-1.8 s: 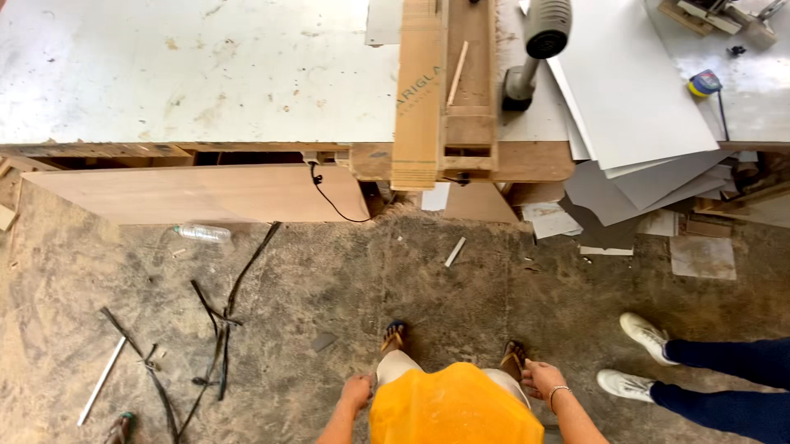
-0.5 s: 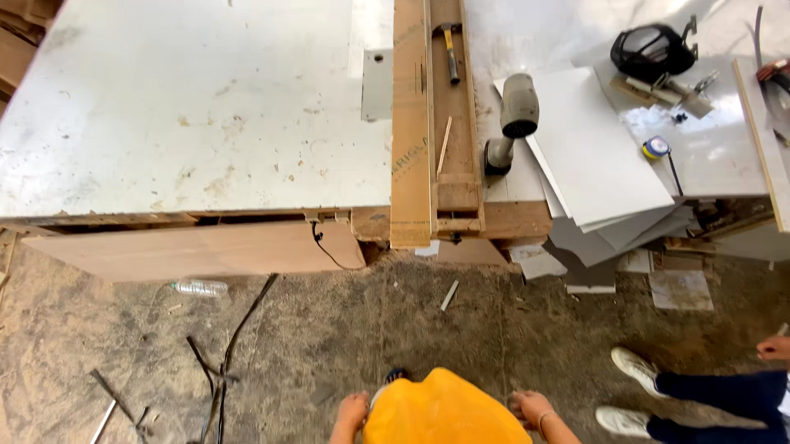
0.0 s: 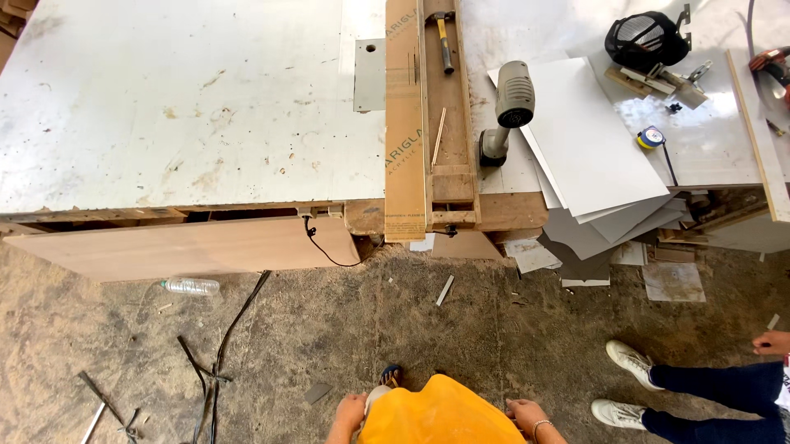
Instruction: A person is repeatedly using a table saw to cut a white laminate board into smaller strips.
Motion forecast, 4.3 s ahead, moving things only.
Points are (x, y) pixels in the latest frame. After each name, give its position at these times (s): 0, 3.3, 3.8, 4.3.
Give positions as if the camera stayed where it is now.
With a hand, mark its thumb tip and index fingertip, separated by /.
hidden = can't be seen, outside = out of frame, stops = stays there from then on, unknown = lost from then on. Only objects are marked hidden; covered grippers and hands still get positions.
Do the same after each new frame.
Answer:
left hand: (365, 390)/(365, 401) (393, 241)/(392, 257) (432, 136)/(437, 147) (378, 92)/(401, 98)
right hand: (507, 396)/(503, 411) (616, 185)/(635, 198) unknown

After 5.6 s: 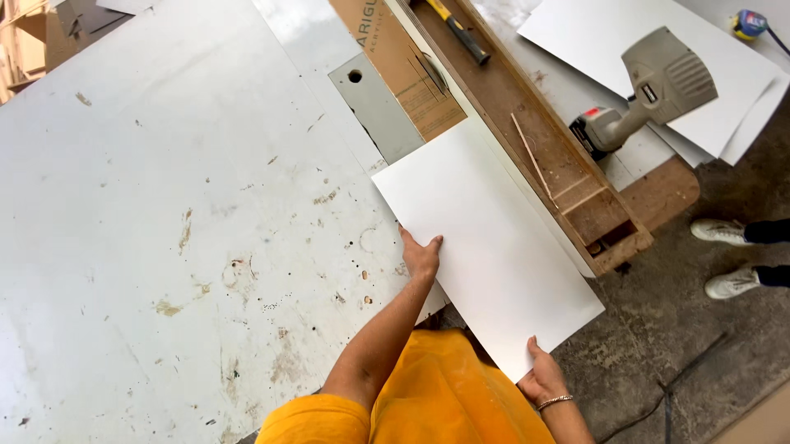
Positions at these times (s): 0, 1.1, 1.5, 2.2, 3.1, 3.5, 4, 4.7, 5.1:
white laminate board: (488, 244) (428, 162) (398, 122) (350, 55) (462, 240) (488, 242) (441, 180) (368, 79) (333, 29)
left hand: (438, 233)/(398, 226) (427, 220)/(398, 222) (396, 180)/(372, 183) (348, 108)/(326, 112) (377, 223)/(375, 224) (425, 219)/(417, 229) (383, 163)/(377, 182) (377, 147)/(367, 154) (345, 99)/(332, 106)
right hand: (530, 338)/(527, 337) (471, 254)/(464, 261) (452, 214)/(439, 232) (497, 239)/(476, 253) (526, 336)/(530, 333) (531, 341)/(533, 360) (479, 271)/(486, 286) (424, 188)/(416, 200) (453, 225)/(440, 240)

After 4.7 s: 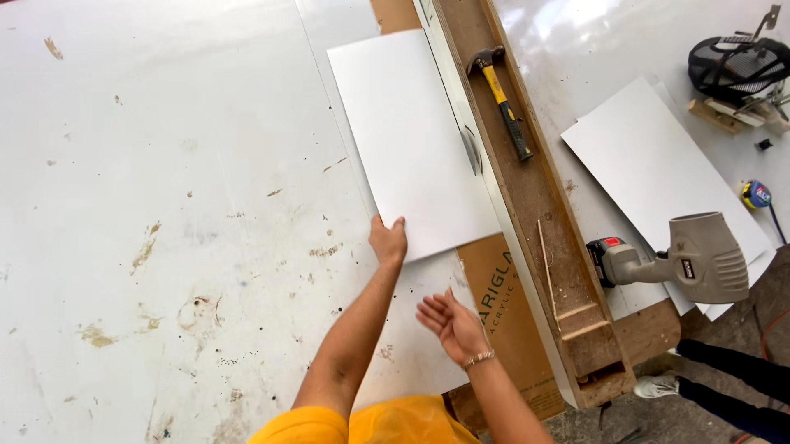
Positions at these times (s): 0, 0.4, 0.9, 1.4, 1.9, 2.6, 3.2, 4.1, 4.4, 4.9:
white laminate board: (411, 142) (386, 74) (419, 252) (485, 377) (492, 336) (446, 212) (409, 89) (484, 366) (505, 366) (487, 313)
left hand: (401, 217)/(385, 217) (377, 151)/(359, 150) (423, 325)/(414, 315) (438, 358)/(435, 347) (442, 309)/(431, 314) (438, 286)/(421, 287) (394, 157)/(372, 154) (415, 333)/(418, 333) (450, 327)/(444, 337) (429, 268)/(419, 271)
right hand: (448, 290)/(434, 299) (468, 339)/(449, 349) (466, 355)/(455, 345) outside outside (453, 307)/(443, 313) (476, 362)/(458, 376) outside outside (492, 425)/outside

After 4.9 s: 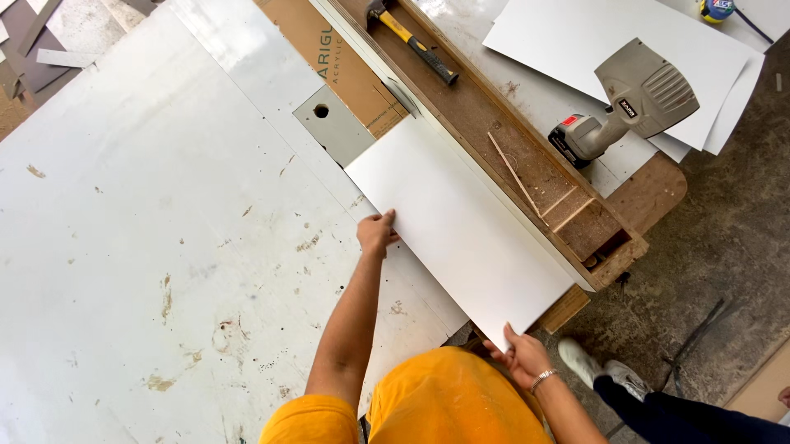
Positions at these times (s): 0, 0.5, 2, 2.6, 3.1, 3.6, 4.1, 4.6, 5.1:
white laminate board: (459, 231) (416, 181) (400, 219) (500, 273) (438, 208) (376, 135) (326, 75) (335, 134) (451, 272)
left hand: (391, 212)/(387, 220) (421, 246)/(410, 251) (419, 280)/(422, 275) (438, 271)/(438, 273) (391, 217)/(385, 223) (389, 203)/(385, 207) (329, 127)/(321, 134) (366, 193)/(361, 191) (388, 261)/(391, 264)
right hand: (503, 328)/(512, 344) (457, 273)/(455, 283) (460, 299)/(454, 293) (546, 370)/(553, 383) (478, 293)/(477, 303) (445, 242)/(435, 261) (482, 293)/(470, 313) (466, 277)/(460, 287) (516, 359)/(515, 360)

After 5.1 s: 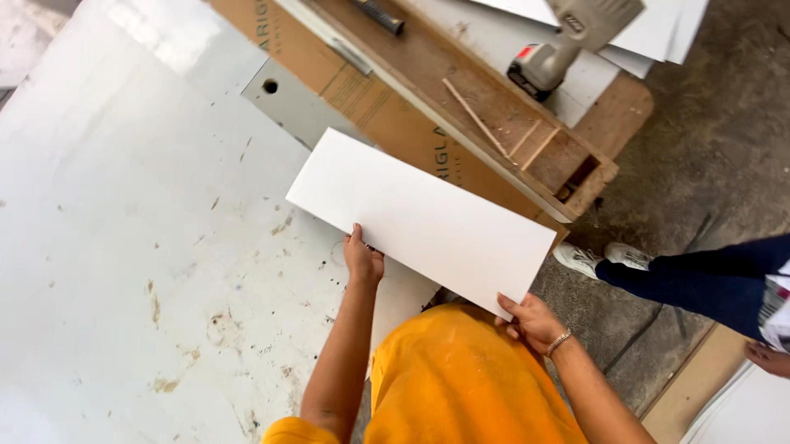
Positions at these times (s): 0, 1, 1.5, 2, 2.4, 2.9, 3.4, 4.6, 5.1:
white laminate board: (422, 222) (468, 204) (467, 205) (466, 204) (469, 205) (426, 176) (338, 108) (365, 176) (478, 229)
left hand: (358, 222)/(362, 225) (414, 202)/(412, 207) (412, 202)/(411, 209) (411, 202)/(409, 208) (412, 206)/(402, 211) (389, 194)/(385, 203) (364, 167)/(364, 175) (395, 234)/(392, 233) (424, 222)/(422, 225)
right hand: (496, 294)/(496, 296) (539, 299)/(536, 306) (538, 298)/(534, 305) (538, 298)/(534, 306) (533, 295)/(531, 303) (489, 259)/(489, 266) (409, 195)/(407, 210) (438, 246)/(435, 247) (545, 321)/(545, 326)

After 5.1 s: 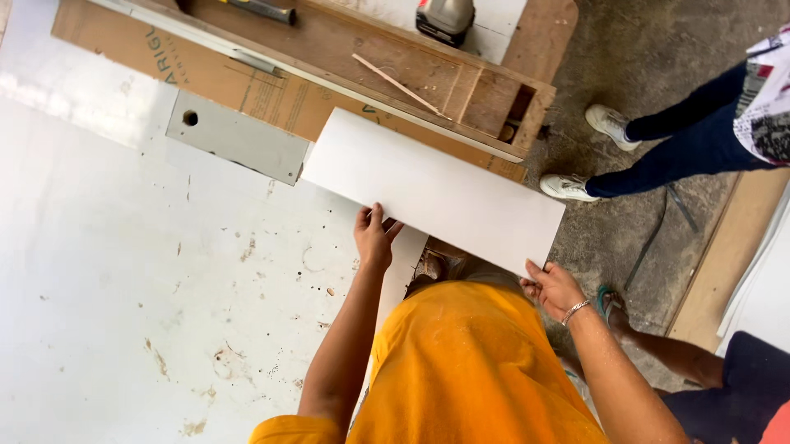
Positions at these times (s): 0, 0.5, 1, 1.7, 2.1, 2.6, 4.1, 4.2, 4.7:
white laminate board: (432, 192) (399, 152) (311, 128) (154, 78) (119, 85) (380, 193) (250, 102) (227, 100) (148, 71)
left hand: (374, 203)/(375, 206) (343, 171)/(343, 181) (358, 186)/(360, 192) (201, 127)/(208, 131) (191, 131)/(201, 134) (327, 212)/(333, 216) (304, 159)/(311, 165) (283, 152)/(289, 157) (184, 114)/(190, 117)
right hand: (525, 262)/(529, 266) (494, 224)/(490, 238) (403, 193)/(399, 210) (349, 205)/(349, 230) (369, 195)/(368, 211) (474, 245)/(476, 247) (346, 167)/(351, 193) (340, 173)/(340, 201) (351, 192)/(350, 226)

